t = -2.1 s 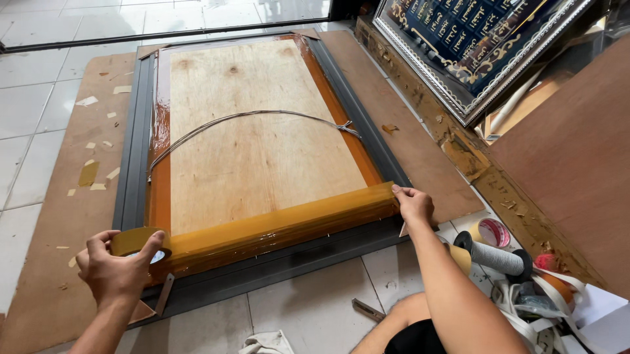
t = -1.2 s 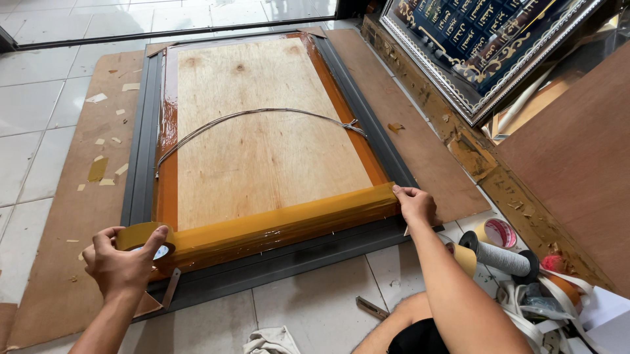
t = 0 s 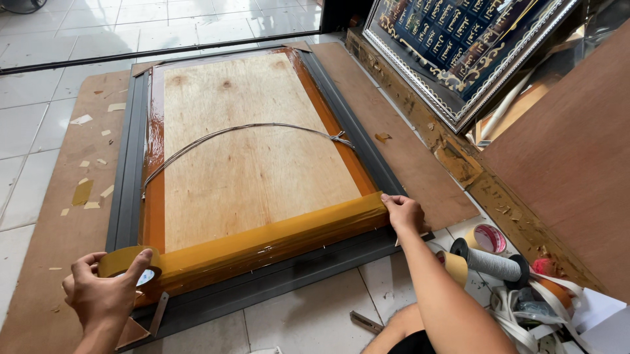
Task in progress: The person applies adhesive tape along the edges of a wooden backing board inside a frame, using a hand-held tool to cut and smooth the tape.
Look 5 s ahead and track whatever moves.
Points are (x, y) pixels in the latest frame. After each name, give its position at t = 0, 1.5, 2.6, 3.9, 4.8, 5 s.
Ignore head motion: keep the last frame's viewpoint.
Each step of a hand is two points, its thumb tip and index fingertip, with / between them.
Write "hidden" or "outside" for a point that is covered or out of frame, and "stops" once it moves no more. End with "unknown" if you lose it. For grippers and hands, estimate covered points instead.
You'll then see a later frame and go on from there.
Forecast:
brown packing tape roll: (130, 267) (115, 273) (109, 270) (77, 285) stops
off-white cloth rag: (266, 351) (266, 351) (266, 351) (253, 299) (180, 270) (289, 230)
left hand: (146, 253)/(102, 257) (141, 262)/(90, 262) (128, 260)/(90, 256) (95, 280)/(74, 274) (99, 283)/(58, 274) (102, 279)/(50, 277)
right hand: (383, 194)/(386, 203) (300, 242)/(308, 207) (271, 249)/(284, 223) (230, 284)/(229, 277) (184, 293)/(161, 273) (293, 246)/(280, 228)

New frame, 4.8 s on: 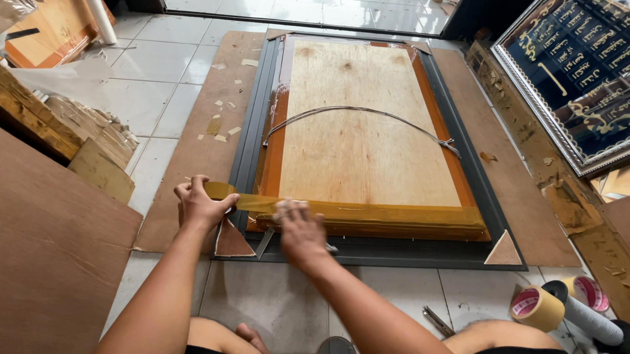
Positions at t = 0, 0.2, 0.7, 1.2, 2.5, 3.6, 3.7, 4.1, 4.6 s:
brown packing tape roll: (219, 195) (216, 195) (248, 156) (215, 200) (208, 197) (209, 200) (209, 199) (206, 202) (206, 195)
off-white cloth rag: (293, 211) (384, 211) (423, 209) (421, 209) (419, 210) (424, 215) (463, 215) (441, 217) (274, 205)
left hand: (237, 198)/(207, 181) (239, 196)/(200, 182) (238, 126)/(235, 139) (232, 197)/(199, 184) (228, 202)/(198, 185) (222, 192)/(185, 178) (219, 187)/(186, 170) (208, 207)/(191, 191) (228, 198)/(192, 182)
right hand: (294, 230)/(277, 208) (387, 226)/(378, 207) (419, 234)/(412, 202) (420, 229)/(411, 203) (420, 232)/(410, 204) (411, 229)/(412, 211) (451, 226)/(453, 206) (420, 233)/(430, 205) (258, 238)/(255, 210)

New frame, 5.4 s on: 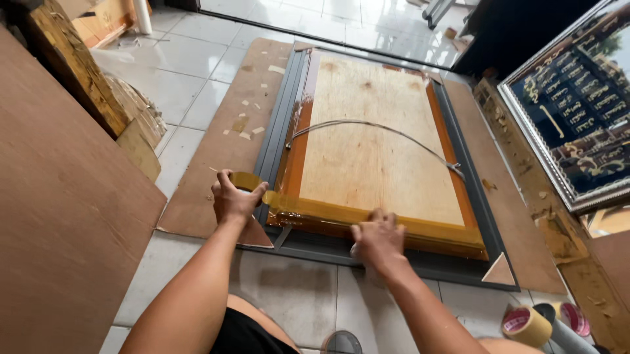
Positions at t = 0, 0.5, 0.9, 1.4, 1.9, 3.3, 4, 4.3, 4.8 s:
brown packing tape roll: (246, 185) (244, 181) (243, 178) (246, 179) (242, 179) (244, 176) (348, 237) (379, 256) (372, 257)
off-white cloth rag: (362, 246) (371, 250) (371, 250) (371, 250) hidden hidden (375, 314) (382, 345) (382, 345)
flat metal cutter blade: (282, 236) (286, 219) (289, 205) (275, 195) (270, 193) (323, 204) stops
left hand: (264, 187)/(231, 175) (264, 183)/(230, 170) (264, 181)/(230, 169) (265, 183)/(232, 167) (261, 181)/(230, 172) (264, 180)/(229, 168) (359, 240)/(331, 238) (380, 262)/(369, 263) (375, 276)/(372, 267)
right hand: (351, 230)/(358, 235) (287, 244)/(286, 234) (285, 218)/(292, 211) (273, 199)/(277, 196) (270, 196)/(271, 195) (269, 211)/(282, 192) (369, 316)/(363, 289) (401, 261)/(374, 249) (381, 274)/(389, 253)

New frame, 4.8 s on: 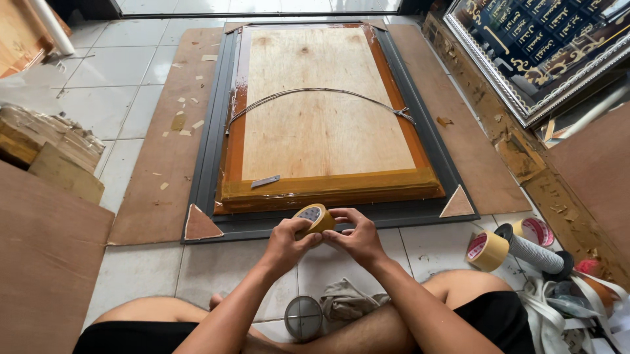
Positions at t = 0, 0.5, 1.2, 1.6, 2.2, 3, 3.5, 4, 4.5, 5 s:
brown packing tape roll: (313, 220) (317, 221) (312, 220) (308, 222) (295, 223) (272, 217) (260, 206) (270, 199) stops
left hand: (321, 237)/(318, 230) (325, 235)/(319, 229) (321, 232)/(314, 230) (325, 239)/(306, 239) (312, 236)/(312, 216) (266, 223)/(278, 193) (269, 217)/(267, 195) (280, 208)/(279, 191) stops
right hand: (321, 234)/(329, 212) (329, 218)/(332, 220) (333, 217)/(330, 219) (325, 232)/(326, 216) (325, 233)/(324, 221) (381, 184)/(379, 185) (473, 186)/(487, 182) (471, 184)/(469, 195) stops

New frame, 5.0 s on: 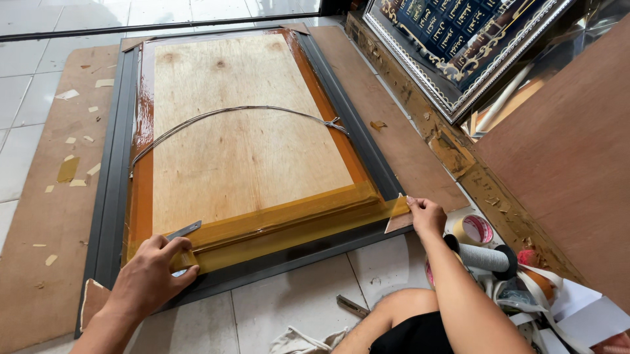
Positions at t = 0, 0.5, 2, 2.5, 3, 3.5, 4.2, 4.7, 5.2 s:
brown packing tape roll: (179, 261) (178, 261) (180, 260) (183, 264) (193, 259) (192, 264) (196, 263) (196, 265) (181, 268)
off-white cloth rag: (303, 343) (303, 343) (303, 343) (303, 343) (303, 343) (305, 347) (352, 212) (316, 237) (384, 209)
left hand: (196, 271)/(190, 248) (195, 271)/(188, 249) (196, 271)/(188, 249) (197, 271)/(189, 252) (209, 264)/(196, 247) (205, 268)/(195, 245) (205, 268)/(196, 246) (207, 270)/(195, 249) (197, 270)/(185, 242)
right hand: (408, 197)/(410, 207) (407, 195)/(408, 205) (403, 196)/(407, 199) (409, 193)/(412, 190) (287, 295)/(279, 273) outside (348, 225)/(342, 212) (312, 244)/(303, 240) (385, 219)/(378, 205)

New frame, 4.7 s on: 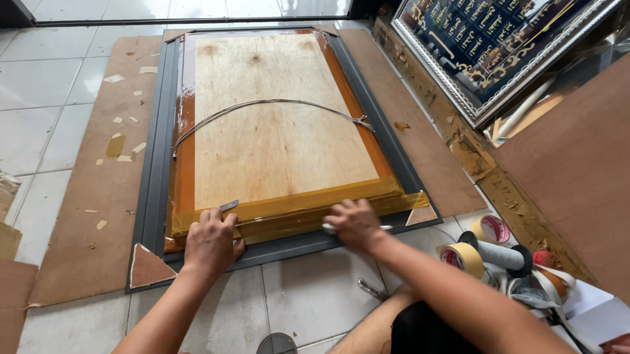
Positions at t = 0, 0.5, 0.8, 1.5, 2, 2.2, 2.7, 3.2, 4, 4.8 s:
brown packing tape roll: (232, 238) (229, 235) (232, 212) (222, 236) (231, 239) (234, 238) (232, 237) (234, 235) (226, 233) (237, 234)
off-white cloth rag: (335, 227) (402, 207) (412, 201) (404, 201) (397, 202) (397, 201) (372, 203) (360, 208) (367, 209) (295, 231)
left hand: (241, 244)/(232, 224) (243, 237)/(233, 211) (242, 217)/(224, 177) (237, 245)/(229, 226) (241, 245)/(235, 228) (241, 245)/(236, 227) (241, 244)/(234, 225) stops
right hand: (338, 229)/(330, 224) (406, 213)/(400, 199) (418, 208)/(416, 192) (411, 208)/(405, 195) (403, 207)/(398, 197) (399, 206)/(400, 194) (376, 209)/(369, 203) (364, 213)/(357, 212) (369, 215)/(363, 209) (285, 234)/(277, 233)

